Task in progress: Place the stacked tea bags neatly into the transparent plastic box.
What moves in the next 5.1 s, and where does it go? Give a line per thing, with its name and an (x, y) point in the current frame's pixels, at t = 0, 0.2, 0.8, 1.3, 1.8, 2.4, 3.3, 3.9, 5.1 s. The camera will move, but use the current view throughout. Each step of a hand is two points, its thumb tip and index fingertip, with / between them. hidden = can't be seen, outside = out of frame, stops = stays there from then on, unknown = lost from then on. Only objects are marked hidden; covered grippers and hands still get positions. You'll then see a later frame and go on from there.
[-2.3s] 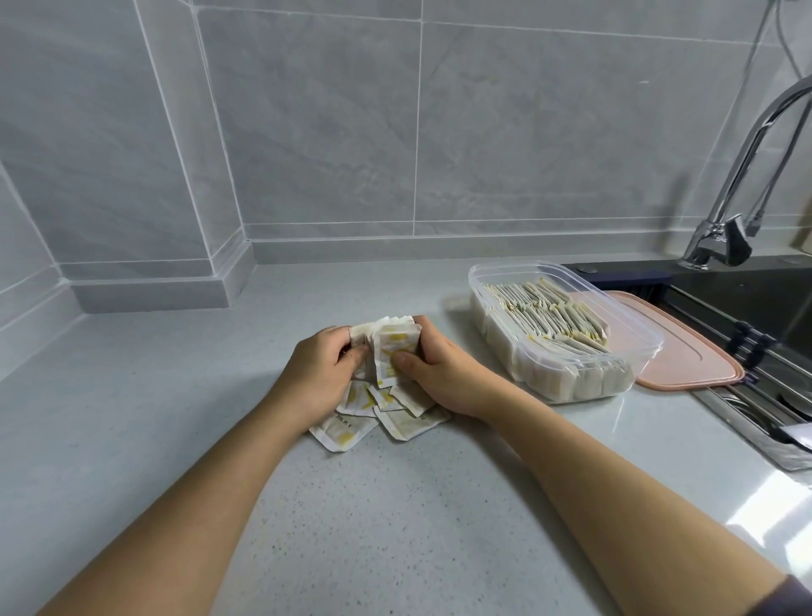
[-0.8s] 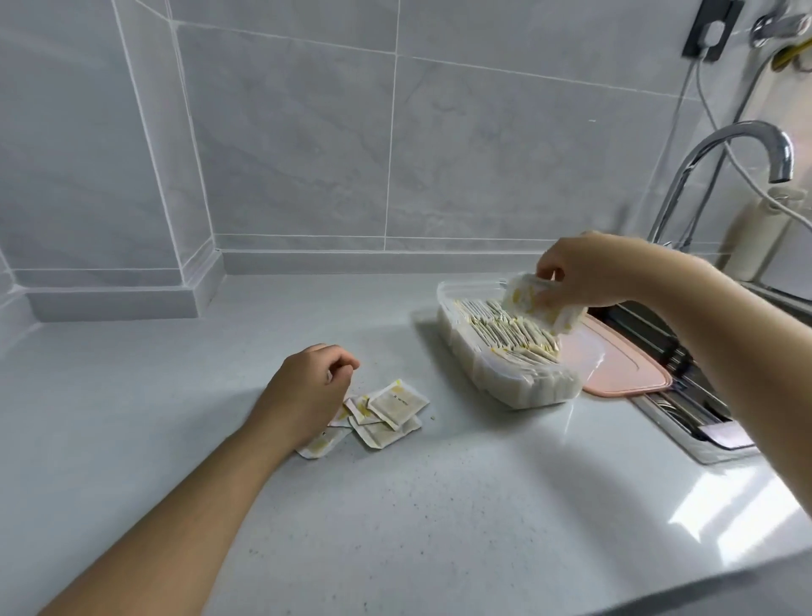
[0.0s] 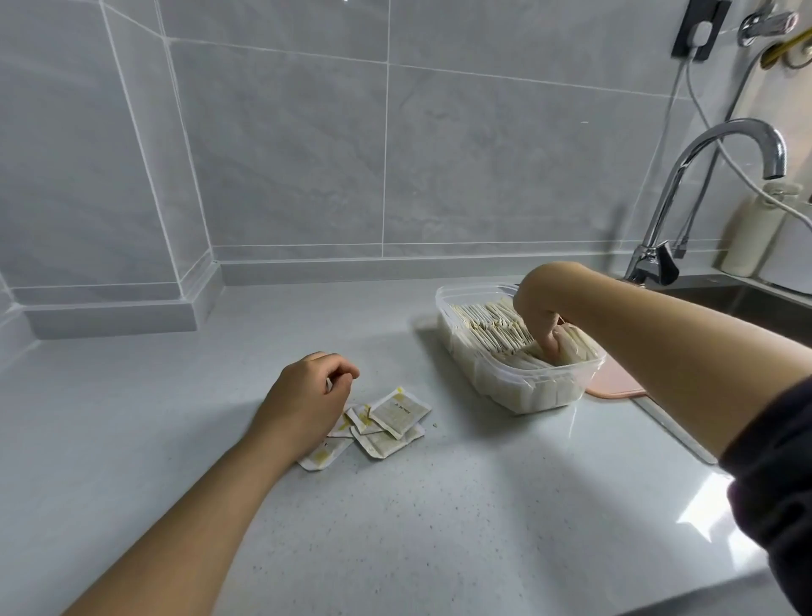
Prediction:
stack of white and yellow tea bags: (568, 345) (566, 353) (561, 360) hidden hidden hidden hidden hidden hidden
stack of white and yellow tea bags: (372, 427) (372, 427) (372, 427) (372, 427) (357, 420) (373, 409) (391, 357) (389, 361) (548, 276)
left hand: (344, 372)/(360, 377) (346, 371)/(360, 374) (337, 369)/(351, 373) (331, 434)/(331, 384) (350, 431)/(348, 394) (353, 415)/(347, 391) (358, 351)/(373, 352) (367, 357)/(374, 356) (420, 324)/(441, 316)
right hand: (546, 356)/(552, 339) (556, 350)/(561, 340) (554, 368)/(558, 364) (411, 429)/(381, 382) (366, 444)/(354, 390) (372, 421)/(382, 375) (390, 350)/(390, 340) (376, 354)/(374, 352) (546, 272)/(554, 283)

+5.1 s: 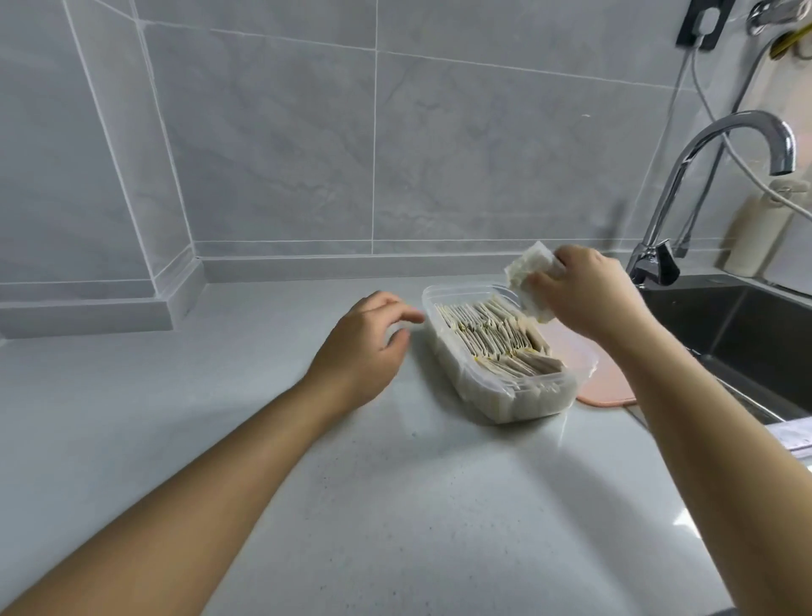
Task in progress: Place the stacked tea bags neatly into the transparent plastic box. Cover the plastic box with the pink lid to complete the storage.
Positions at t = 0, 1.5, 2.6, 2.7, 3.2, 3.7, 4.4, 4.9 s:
stack of white and yellow tea bags: (534, 278) (535, 328) (544, 335) (544, 335) (525, 339) (502, 347) hidden hidden
transparent plastic box: (506, 354) (506, 354) (506, 354) (506, 354) (488, 365) (462, 364) (458, 361) (444, 366)
pink plastic lid: (594, 367) (594, 367) (594, 367) (594, 367) (594, 367) (594, 367) (584, 353) (554, 360)
left hand: (401, 327)/(424, 318) (489, 328)/(529, 340) (494, 332)/(534, 348) (490, 332)/(531, 349) (479, 330)/(515, 356) (455, 334)/(501, 339) (403, 338)/(387, 287) (389, 343)/(381, 315)
right hand: (536, 273)/(545, 284) (536, 315)/(557, 315) (554, 345)/(540, 341) (555, 344)/(542, 339) (535, 351)/(514, 338) (505, 322)/(492, 335) (560, 347)/(577, 335) (530, 352)/(573, 333)

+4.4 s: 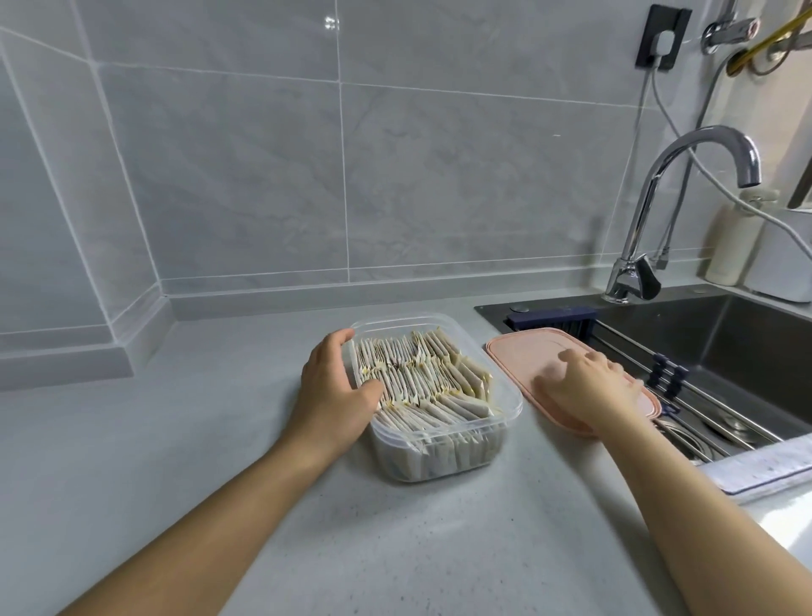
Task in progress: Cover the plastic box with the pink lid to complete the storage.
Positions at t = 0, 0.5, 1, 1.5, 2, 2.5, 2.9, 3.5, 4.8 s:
transparent plastic box: (430, 400) (415, 407) (415, 408) (418, 411) (413, 411) (414, 414) (413, 414) stops
pink plastic lid: (567, 378) (535, 389) (524, 376) (483, 353) (458, 352) (412, 371) (413, 368) (407, 372) (381, 386)
left hand: (372, 376)/(355, 322) (355, 384)/(349, 352) (354, 382)/(349, 349) (354, 379)/(348, 349) (351, 378)/(345, 346) (333, 368)/(336, 342) (343, 365)/(339, 338) (357, 375)/(334, 342) (336, 395)/(346, 348)
right hand: (542, 373)/(560, 358) (512, 379)/(555, 356) (549, 334)/(550, 310) (475, 371)/(461, 369) (447, 349)/(465, 340) (469, 358)/(453, 340) (477, 385)/(461, 342) (480, 390)/(463, 344) (470, 390)/(452, 348)

